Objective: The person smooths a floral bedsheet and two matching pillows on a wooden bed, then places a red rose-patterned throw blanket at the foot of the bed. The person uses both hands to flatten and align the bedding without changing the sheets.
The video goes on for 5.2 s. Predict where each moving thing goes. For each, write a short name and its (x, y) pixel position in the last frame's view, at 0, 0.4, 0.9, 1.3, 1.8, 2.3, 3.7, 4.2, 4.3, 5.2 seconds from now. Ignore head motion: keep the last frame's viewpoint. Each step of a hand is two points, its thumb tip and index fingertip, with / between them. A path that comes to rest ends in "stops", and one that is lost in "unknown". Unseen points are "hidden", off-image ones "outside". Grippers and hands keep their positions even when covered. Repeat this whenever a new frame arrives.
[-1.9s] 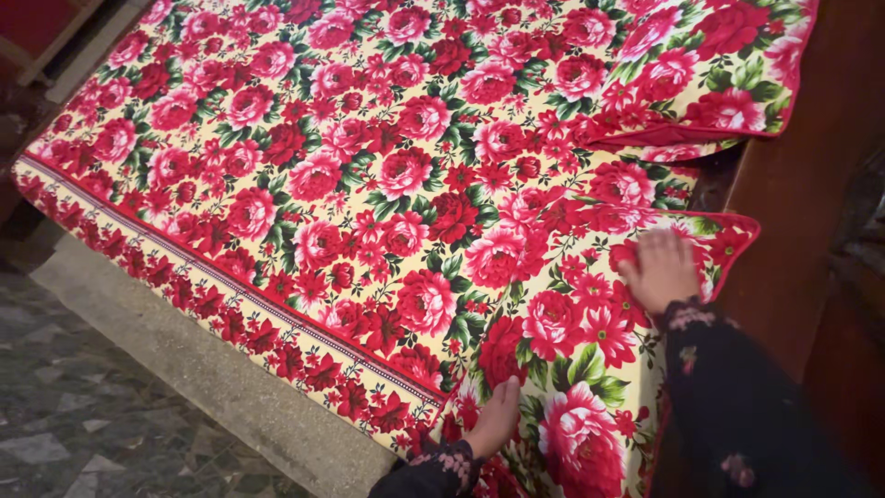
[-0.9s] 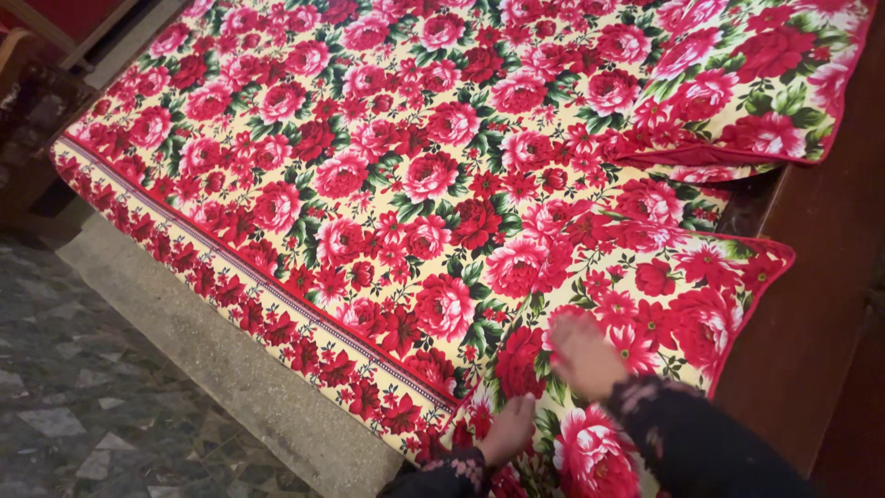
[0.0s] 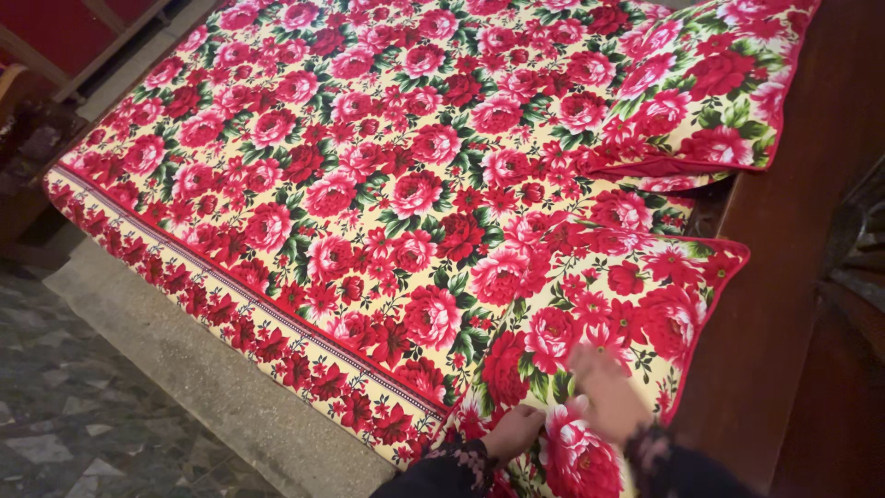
red floral pillow: (581, 357) (575, 357) (578, 356) (587, 356) (581, 357) (590, 359) (605, 367) (634, 341) (637, 336) (645, 319)
left hand: (542, 415)/(545, 426) (541, 414)/(543, 425) (541, 408)/(543, 420) (540, 405)/(543, 423) (531, 402)/(531, 403) (506, 401)/(508, 410) (535, 397)/(522, 387) (585, 319)/(565, 299) (590, 276)/(571, 264) (611, 202)/(595, 203)
right hand: (580, 400)/(577, 362) (575, 407)/(569, 374) (565, 442)/(562, 404) (604, 360)/(607, 324) (540, 463)/(524, 427) (602, 307)/(619, 272) (651, 348)/(666, 324) (749, 328)/(759, 315) (753, 323)/(763, 310) (751, 312)/(762, 301)

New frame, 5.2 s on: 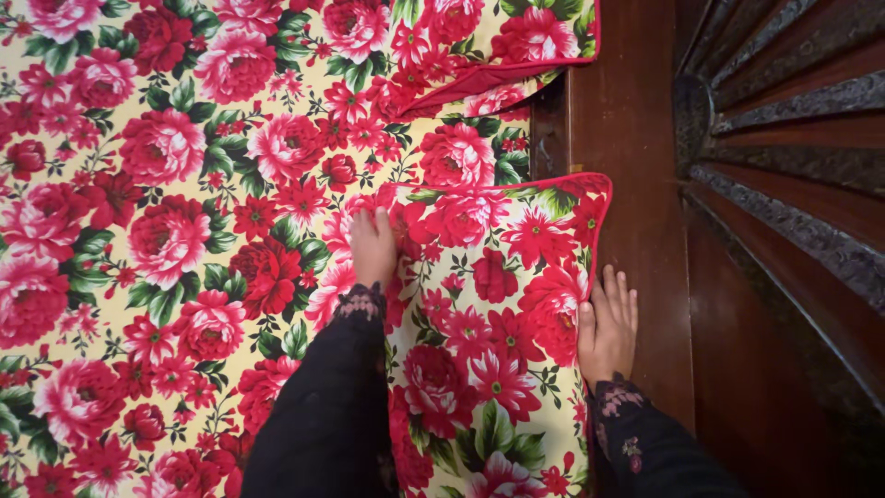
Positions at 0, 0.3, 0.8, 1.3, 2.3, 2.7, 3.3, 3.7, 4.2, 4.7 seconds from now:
left hand: (394, 206)/(380, 209) (539, 231)/(527, 216) (399, 211)/(382, 201) (399, 208)/(374, 204) (375, 267)/(362, 262) (535, 233)/(519, 210) (410, 213)/(383, 203) (388, 227)/(361, 238) (604, 252)/(589, 212) (585, 297)/(587, 255)

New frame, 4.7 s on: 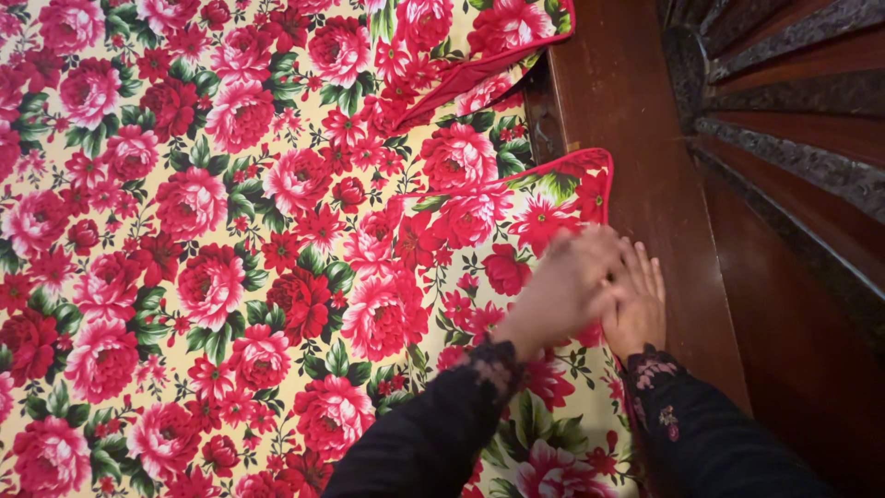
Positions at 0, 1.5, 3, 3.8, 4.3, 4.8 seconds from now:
red floral pillow: (514, 343) (515, 337) (521, 329) (527, 353) (532, 394) (505, 400)
left hand: (609, 284)/(604, 241) (421, 218)/(394, 240) (435, 343)/(415, 342) (445, 441)/(446, 445) (420, 492)/outside (415, 482)/(426, 486)
right hand: (603, 284)/(609, 251) (601, 272)/(611, 242) (606, 261)/(613, 234) (507, 418)/(490, 377) (514, 441)/(499, 405) outside

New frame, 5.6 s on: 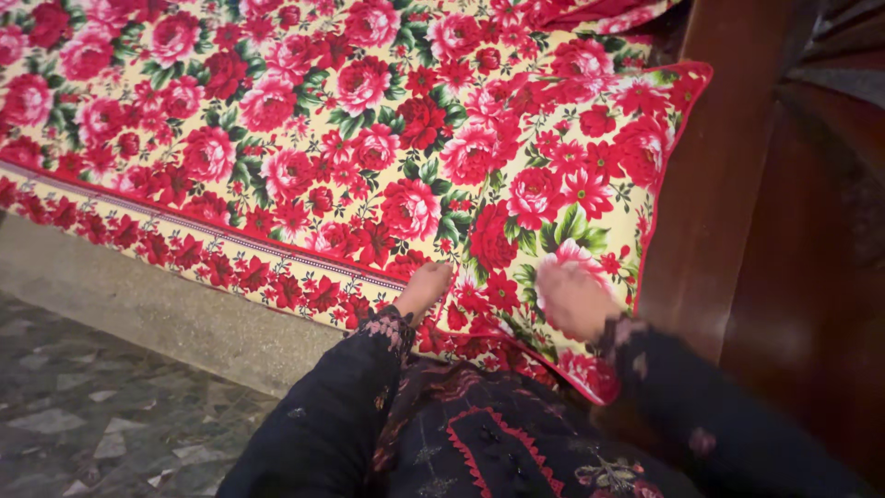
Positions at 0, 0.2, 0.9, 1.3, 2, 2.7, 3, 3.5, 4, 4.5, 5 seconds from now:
red floral pillow: (560, 219) (563, 210) (596, 204) (583, 227) (601, 224) (601, 232) (582, 241) (583, 243) (597, 244) (592, 247) (591, 236)
left hand: (450, 265)/(452, 279) (452, 266)/(455, 277) (450, 294)/(451, 307) (453, 339)/(451, 337) (464, 344)/(459, 344) (519, 313)/(512, 288) (530, 317)/(521, 293) (535, 312)/(521, 290) (528, 307)/(517, 291) (529, 305)/(519, 294) (482, 277)/(474, 279)
right hand: (555, 310)/(541, 279) (565, 285)/(566, 248) (567, 321)/(562, 296) (558, 316)/(558, 283) (542, 354)/(521, 322) (579, 361)/(576, 327) (595, 295)/(599, 268) (600, 319)/(580, 305) (671, 208)/(673, 200) (655, 209)/(659, 202) (514, 356)/(511, 350)

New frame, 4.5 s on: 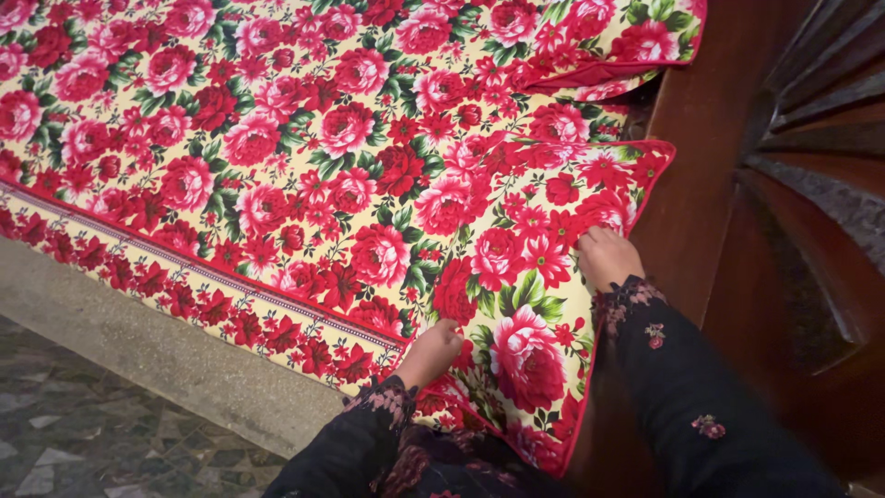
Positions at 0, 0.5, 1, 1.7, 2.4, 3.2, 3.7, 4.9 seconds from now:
red floral pillow: (523, 284) (522, 274) (504, 263) (491, 248) (506, 248) (512, 261) (527, 278) (554, 268)
left hand: (459, 336)/(453, 323) (415, 304)/(410, 305) (410, 321)/(403, 315) (412, 319)/(406, 314) (403, 326)/(398, 323) (403, 340)/(399, 337) (410, 351)/(407, 350) (476, 320)/(472, 318)
right hand: (581, 253)/(585, 247) (438, 385)/(436, 379) (509, 210)/(523, 171) (475, 185)/(487, 154) (453, 176)/(465, 155) (445, 284)/(441, 252) (490, 387)/(482, 368) (648, 240)/(662, 230)

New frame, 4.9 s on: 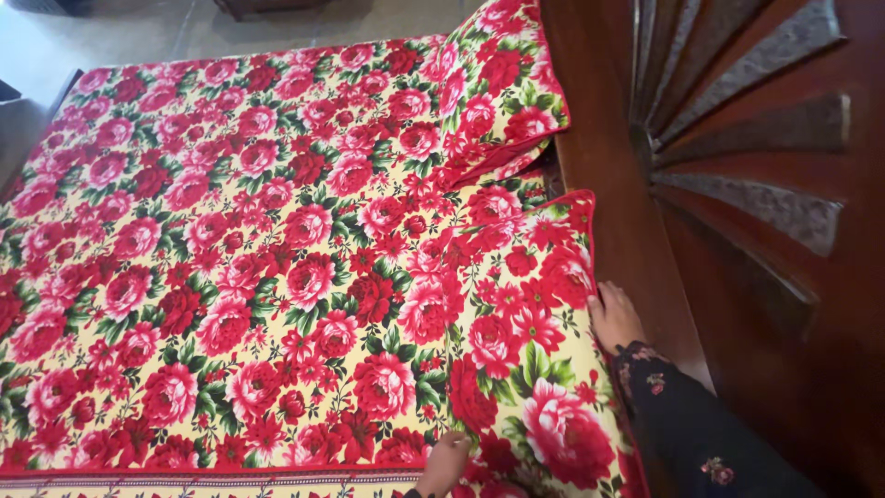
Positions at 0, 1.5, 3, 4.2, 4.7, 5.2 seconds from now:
red floral pillow: (523, 353) (522, 310) (526, 299) (526, 302) (528, 311) (526, 298)
left hand: (470, 435)/(466, 432) (469, 254)/(436, 262) (552, 203)/(544, 185) (520, 262)/(510, 234) (480, 215)/(451, 222) (522, 224)/(514, 209)
right hand: (592, 298)/(601, 283) (586, 256)/(593, 236) (587, 262)/(595, 240) (591, 258)/(599, 238) stops

